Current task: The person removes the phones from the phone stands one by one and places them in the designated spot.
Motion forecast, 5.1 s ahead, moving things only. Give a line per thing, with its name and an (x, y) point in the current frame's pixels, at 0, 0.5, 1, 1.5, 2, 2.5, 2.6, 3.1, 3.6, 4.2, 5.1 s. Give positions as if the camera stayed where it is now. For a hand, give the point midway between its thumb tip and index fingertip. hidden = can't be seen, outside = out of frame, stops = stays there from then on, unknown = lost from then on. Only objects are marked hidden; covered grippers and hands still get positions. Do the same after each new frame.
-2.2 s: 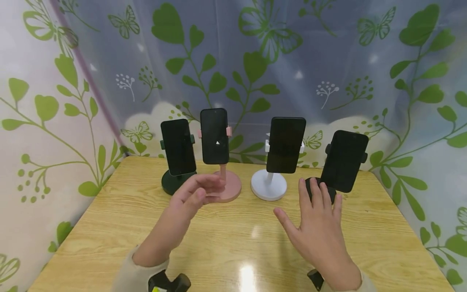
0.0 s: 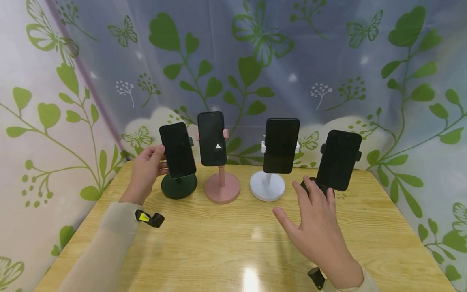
dark green phone stand: (179, 181) (176, 184) (174, 188) (173, 195) (177, 209) (194, 218) (199, 220) (231, 224) (243, 222) stops
black phone with light blue edges: (177, 150) (177, 152) (176, 156) (175, 163) (186, 179) (207, 191) (215, 192) (252, 203) (265, 203) stops
left hand: (169, 148) (169, 151) (167, 156) (165, 163) (173, 176) (193, 185) (200, 187) (233, 194) (247, 194) stops
right hand: (282, 193) (282, 194) (281, 195) (280, 195) (277, 195) (273, 194) (272, 193) (271, 187) (279, 189) (277, 194) (277, 196)

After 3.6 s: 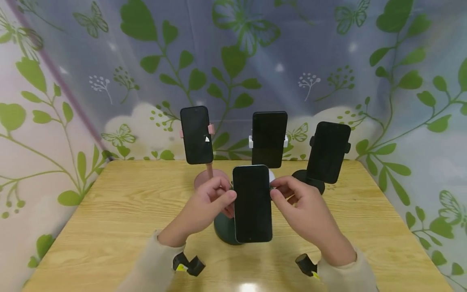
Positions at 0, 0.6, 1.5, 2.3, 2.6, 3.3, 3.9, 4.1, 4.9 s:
right hand: (268, 186) (266, 192) (265, 195) (266, 196) (266, 196) (266, 195) (266, 195) (266, 195) (255, 158)

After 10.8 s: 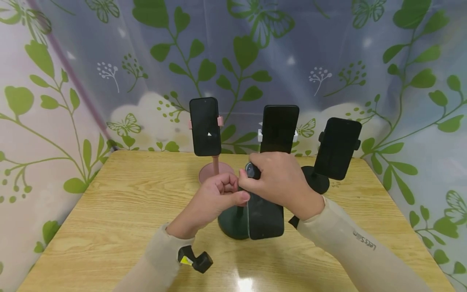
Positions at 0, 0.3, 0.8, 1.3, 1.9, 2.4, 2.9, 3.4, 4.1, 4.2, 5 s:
black phone with light blue edges: (265, 201) (265, 201) (266, 203) (264, 202) (262, 202) (264, 203) (263, 204) (265, 206) (265, 206) (265, 206) (270, 215)
right hand: (252, 174) (252, 174) (252, 176) (251, 176) (251, 176) (252, 176) (253, 177) (251, 179) (250, 180) (250, 179) (258, 184)

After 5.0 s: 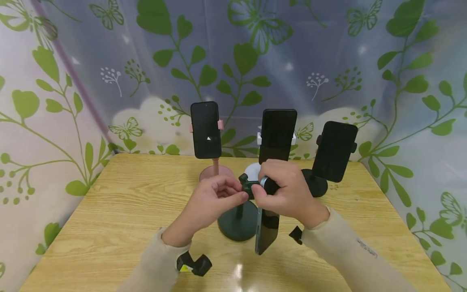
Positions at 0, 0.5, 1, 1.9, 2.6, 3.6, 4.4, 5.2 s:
black phone with light blue edges: (269, 215) (296, 231) (321, 240) (331, 242) (325, 237) (319, 236) (318, 234) (311, 232)
left hand: (244, 191) (244, 191) (235, 184) stops
right hand: (258, 185) (285, 196) (307, 208) (313, 212) (306, 210) (294, 208) (290, 208) (289, 211)

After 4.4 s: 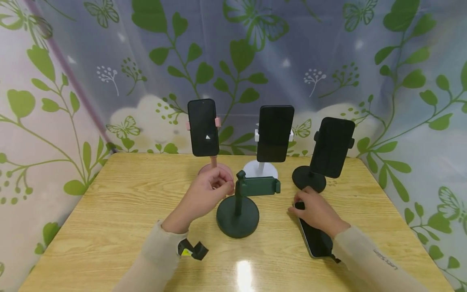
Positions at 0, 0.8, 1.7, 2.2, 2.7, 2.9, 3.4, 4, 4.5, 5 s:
dark green phone stand: (239, 205) (239, 205) (238, 206) (238, 206) (238, 207) (238, 207) (238, 207) (217, 216) (183, 201) (157, 177)
left hand: (233, 183) (236, 182) (240, 186) (240, 189) (241, 189) (241, 191) (241, 191) (221, 197) (185, 180) (160, 163)
right hand: (289, 205) (288, 208) (284, 176) (278, 177) (279, 176) (277, 176) (278, 177) (278, 176) (275, 178) (273, 179)

